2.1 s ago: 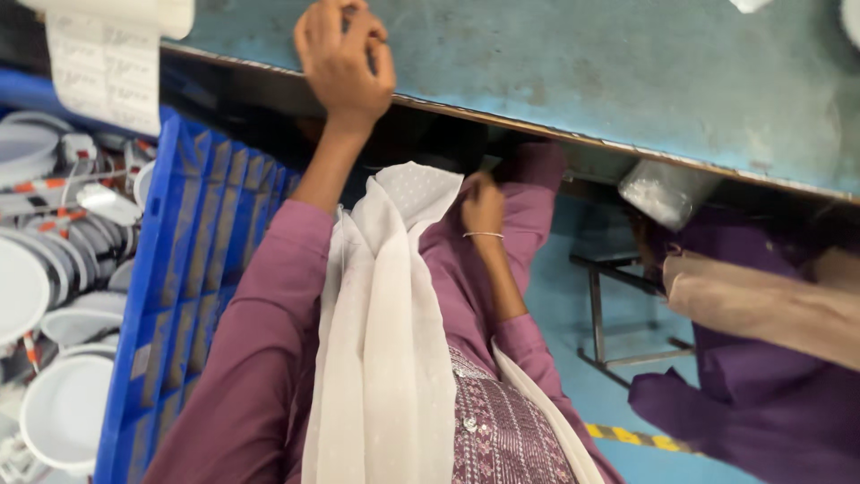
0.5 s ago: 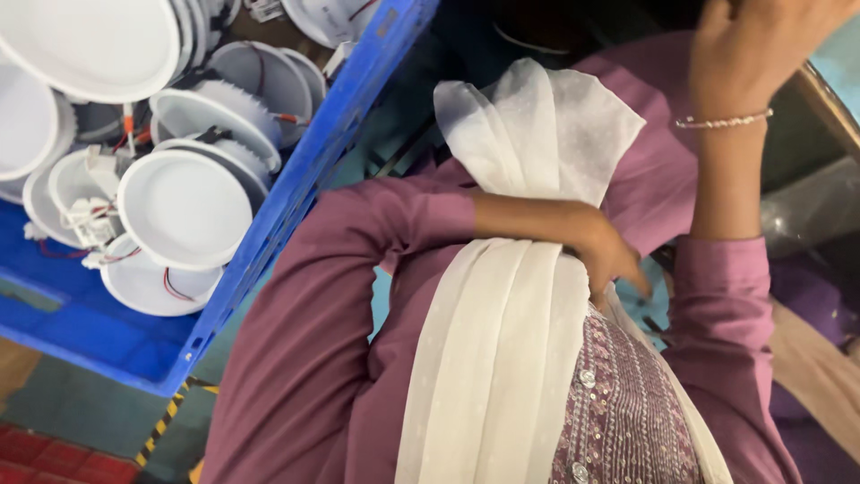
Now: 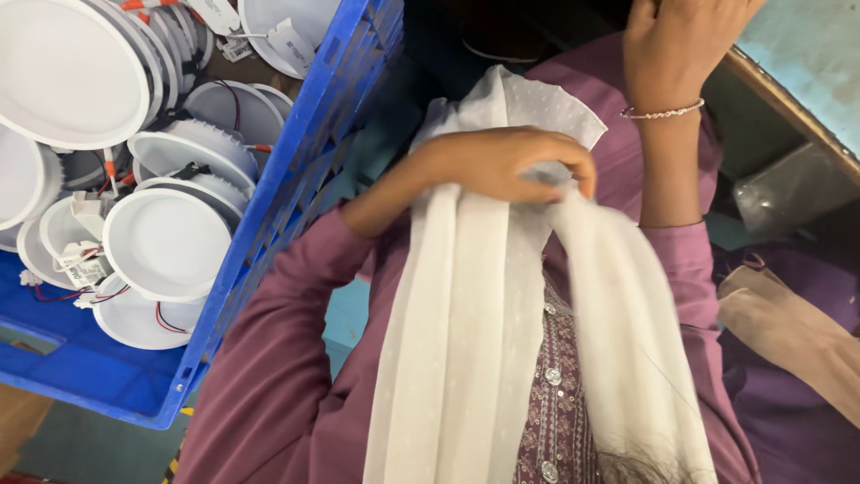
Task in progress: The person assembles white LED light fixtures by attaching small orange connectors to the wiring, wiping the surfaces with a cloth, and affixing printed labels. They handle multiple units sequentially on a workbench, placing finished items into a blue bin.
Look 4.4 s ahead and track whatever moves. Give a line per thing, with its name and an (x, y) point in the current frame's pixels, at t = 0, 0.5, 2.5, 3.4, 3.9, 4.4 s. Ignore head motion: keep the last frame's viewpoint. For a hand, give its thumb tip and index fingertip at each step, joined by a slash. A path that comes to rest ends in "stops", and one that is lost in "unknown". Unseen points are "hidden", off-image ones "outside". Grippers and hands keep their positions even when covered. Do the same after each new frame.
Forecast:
left hand: (559, 202)/(585, 196) (536, 325)/(543, 339) unknown

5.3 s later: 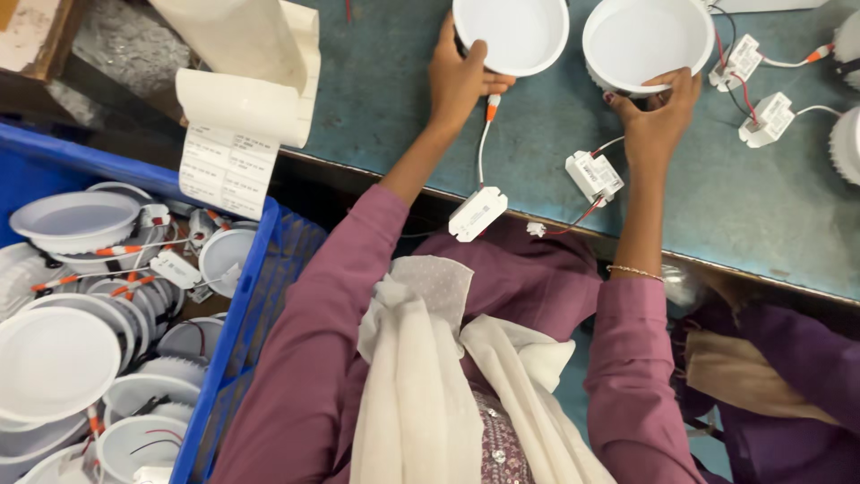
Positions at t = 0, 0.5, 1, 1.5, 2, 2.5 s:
round white LED light with driver: (511, 27) (503, 7) stops
left hand: (481, 40)/(464, 4) (456, 143)/(446, 106) (456, 159)/(459, 143) (462, 165)/(466, 153) (463, 173)/(468, 165) (464, 179)/(470, 161)
right hand: (607, 96)/(656, 77) (577, 200)/(610, 168) (619, 110)/(658, 77) (564, 100)/(593, 65) (624, 113)/(660, 81) (613, 118)/(639, 81)

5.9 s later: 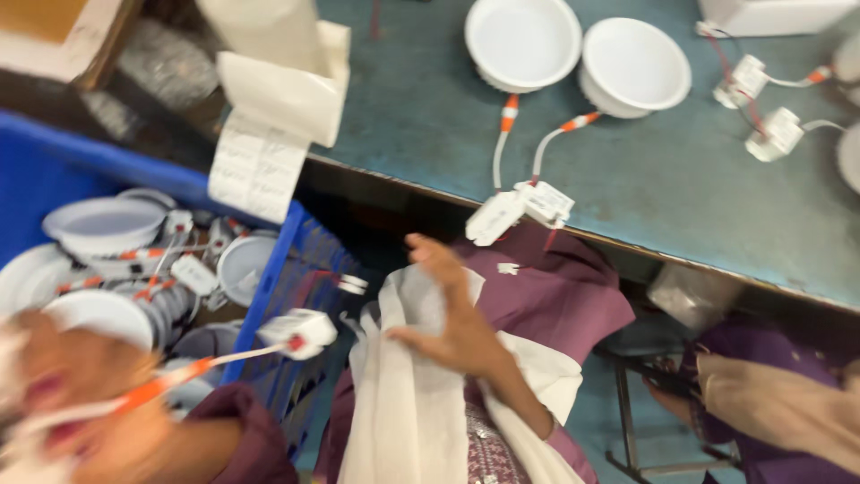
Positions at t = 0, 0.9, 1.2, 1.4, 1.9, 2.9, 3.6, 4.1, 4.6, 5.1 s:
round white LED light with driver: (20, 417) (723, 160) (709, 134) (714, 132) (696, 138) stops
mint green cloth: hidden outside outside outside outside outside outside (717, 211) (758, 256) (561, 201)
left hand: outside (671, 159)/(665, 159) (649, 128)/(632, 136) (672, 120)/(652, 137) (464, 146)/(468, 151) (460, 165)/(457, 163) (456, 155)/(456, 155) (655, 236)/(650, 181) (669, 250)/(675, 237) (566, 177)/(578, 141)
right hand: (395, 332)/(421, 257) (624, 316)/(625, 288) (588, 288)/(610, 260) (571, 299)/(605, 270) (611, 268)/(641, 249) outside outside (779, 219)/(762, 180) (795, 261)/(796, 226) (571, 203)/(574, 163)

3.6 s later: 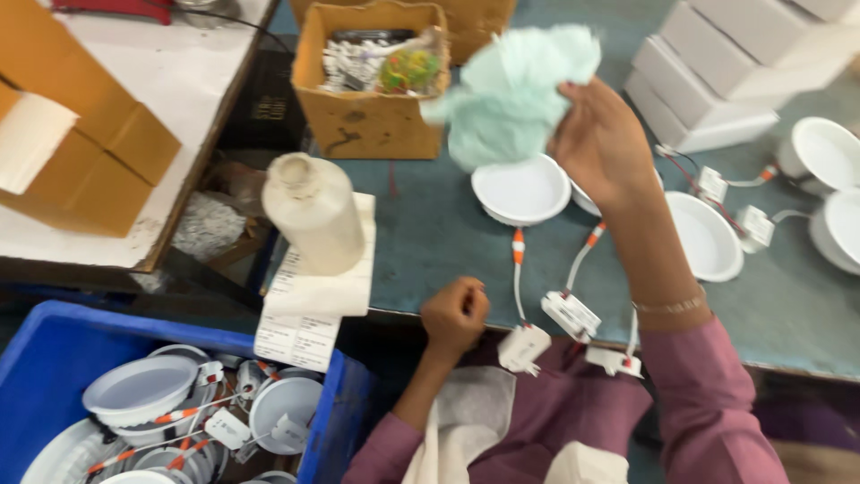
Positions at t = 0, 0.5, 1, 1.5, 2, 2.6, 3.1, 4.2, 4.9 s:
mint green cloth: (513, 94) (743, 328) (797, 367) (591, 333) (542, 301) (537, 290) (466, 252) (427, 256) (411, 264)
translucent white plastic bottle: (312, 212) (312, 212) (312, 212) (312, 212) (312, 212) (312, 212) (312, 212) (352, 220) (339, 199)
roll of printed labels: (312, 302) (312, 302) (312, 302) (312, 302) (312, 302) (312, 302) (270, 308) (302, 292) (302, 292)
left hand: (475, 286)/(476, 286) (689, 355)/(669, 305) (706, 365)/(708, 351) (589, 308)/(593, 274) (515, 292)/(521, 289) (471, 261)/(439, 217) (376, 268)/(372, 267) (349, 260)/(318, 194) (335, 210)/(362, 199)
right hand: (576, 86)/(567, 78) (804, 328)/(773, 291) (832, 363)/(820, 326) (599, 329)/(591, 286) (573, 304)/(563, 287) (564, 302)/(559, 285) (487, 255)/(482, 239) (451, 241)/(439, 236) (440, 235)/(421, 232)

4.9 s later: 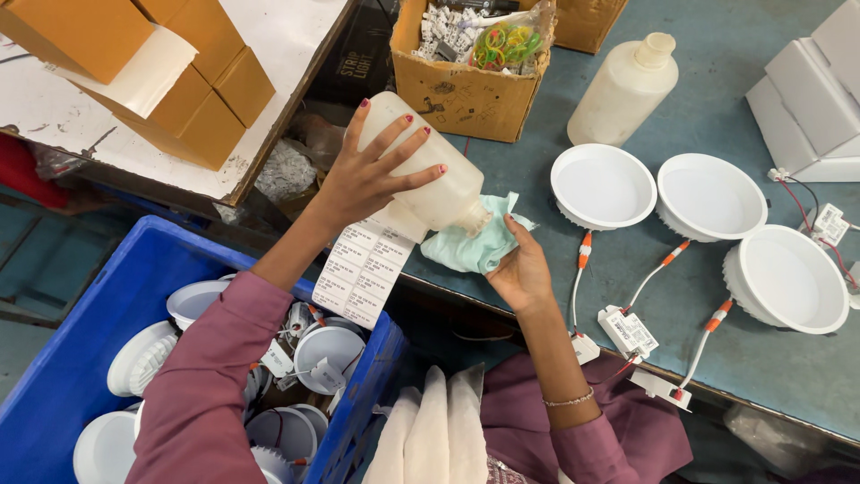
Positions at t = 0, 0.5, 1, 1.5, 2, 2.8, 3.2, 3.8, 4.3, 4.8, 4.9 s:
round white LED light with driver: (603, 186) (603, 186) (603, 186) (603, 186) (603, 186) (603, 186) (603, 186) (564, 252) (545, 246) (538, 246) (535, 246)
mint green cloth: (474, 239) (471, 236) (469, 237) (471, 232) (490, 243) (601, 183) (596, 176) (580, 254) (556, 225) (522, 249) (536, 221)
translucent white plastic bottle: (419, 161) (406, 156) (409, 158) (410, 161) (407, 104) (409, 173) stops
roll of printed labels: (376, 245) (376, 245) (376, 245) (376, 245) (408, 227) (459, 198) stops
left hand: (412, 172)/(441, 166) (391, 174)/(424, 154) (394, 171)/(428, 155) (404, 200)/(377, 131) (431, 172)/(376, 90) (399, 194)/(349, 123) (534, 168)/(533, 159) (540, 230)/(557, 201) (516, 220)/(531, 202) (495, 218)/(517, 209) (483, 218)/(508, 206)
right hand: (509, 217)/(490, 210) (507, 217)/(488, 210) (505, 217)/(485, 212) (511, 218)/(490, 209) (527, 230)/(509, 221) (563, 222)/(585, 199) (568, 223)/(572, 191) (536, 304)/(574, 260) (529, 254)/(543, 227) (512, 279)/(512, 255) (515, 259)/(530, 226)

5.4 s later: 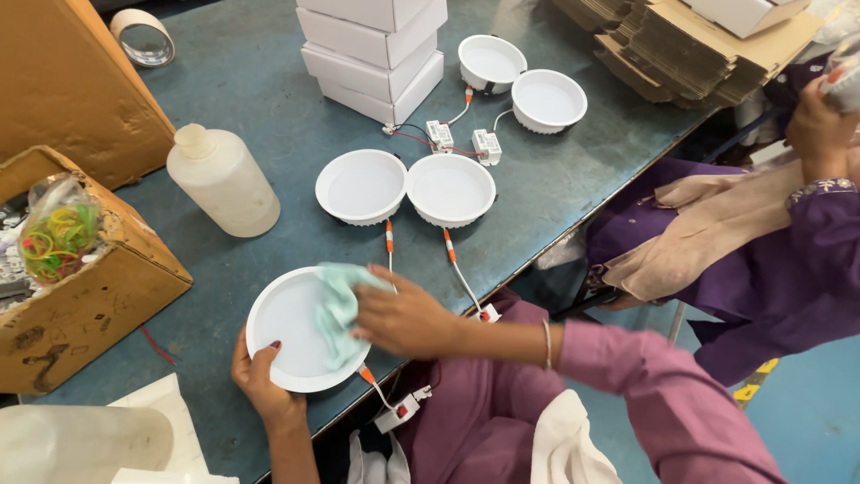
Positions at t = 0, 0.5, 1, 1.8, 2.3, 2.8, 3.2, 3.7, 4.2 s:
mint green cloth: (343, 307) (278, 371) (303, 262) (325, 356) (347, 299) (294, 367) (269, 284) (250, 304) (338, 324)
left hand: (273, 347)/(263, 311) (257, 340)/(261, 309) (260, 332)/(273, 305) (268, 332)/(270, 303) (266, 327)/(272, 299) (220, 342)/(261, 305) (197, 363)/(251, 301) (223, 352)/(245, 310) (260, 335)/(263, 313)
right hand: (357, 334)/(354, 315) (300, 418)/(281, 382) (312, 294)/(300, 251) (346, 401)/(316, 371) (375, 344)/(355, 310) (311, 429)/(290, 400) (273, 348)/(247, 305) (273, 354)/(244, 325) (340, 367)/(332, 343)

